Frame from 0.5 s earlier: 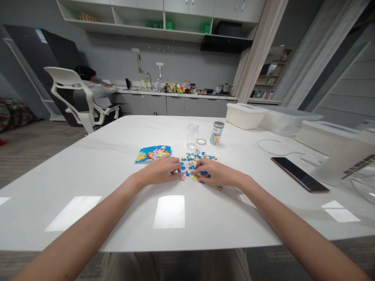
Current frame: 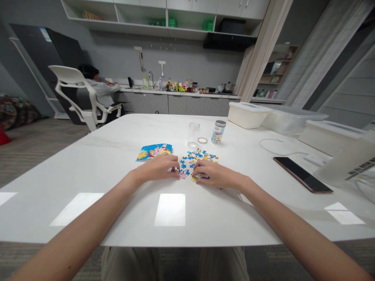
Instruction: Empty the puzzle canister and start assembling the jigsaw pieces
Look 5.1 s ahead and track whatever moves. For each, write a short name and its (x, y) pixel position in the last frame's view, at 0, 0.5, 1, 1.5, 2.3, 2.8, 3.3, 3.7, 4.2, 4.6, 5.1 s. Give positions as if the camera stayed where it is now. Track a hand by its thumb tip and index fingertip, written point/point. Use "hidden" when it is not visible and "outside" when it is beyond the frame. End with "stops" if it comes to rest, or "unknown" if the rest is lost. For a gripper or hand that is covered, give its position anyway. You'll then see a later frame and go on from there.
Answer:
left hand: (180, 174)/(178, 174) (184, 175)/(185, 177) (179, 172)/(182, 175) (179, 172)/(181, 175) (179, 171)/(182, 175) (179, 171)/(182, 175) (178, 171)/(182, 175) (178, 171)/(181, 175) (178, 172)/(181, 175) (178, 171)/(181, 174) (171, 170)/(174, 170)
right hand: (197, 181)/(193, 179) (203, 174)/(199, 173) (196, 166)/(197, 169) (197, 166)/(199, 167) (197, 168)/(198, 166) (197, 168)/(197, 164) (199, 173)/(201, 166) (198, 171)/(199, 166) (199, 175)/(200, 167) (198, 174)/(198, 167) (197, 173)/(198, 167)

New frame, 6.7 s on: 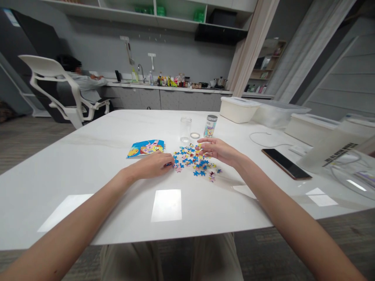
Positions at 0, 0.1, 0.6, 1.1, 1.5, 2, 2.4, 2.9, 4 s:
right hand: (199, 148)/(199, 144) (200, 148)/(199, 144) (200, 149)/(196, 146) (197, 151)/(196, 147) (195, 154)/(194, 153) (196, 158)/(195, 155) (194, 156)/(194, 156) (194, 158)/(193, 155) (194, 161)/(193, 156)

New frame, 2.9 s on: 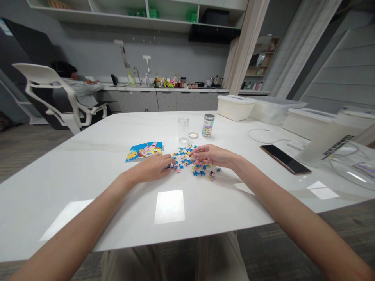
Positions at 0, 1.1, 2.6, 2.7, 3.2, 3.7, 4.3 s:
left hand: (170, 167)/(173, 168) (169, 166)/(172, 167) (167, 173)/(171, 174) (167, 173)/(171, 173) (173, 172)/(176, 172) (173, 173)/(177, 175) (171, 173)/(176, 176)
right hand: (193, 159)/(192, 155) (193, 161)/(192, 156) (194, 175)/(189, 172) (195, 174)/(189, 172) (214, 151)/(208, 152) (200, 160)/(202, 161) (204, 160)/(201, 159)

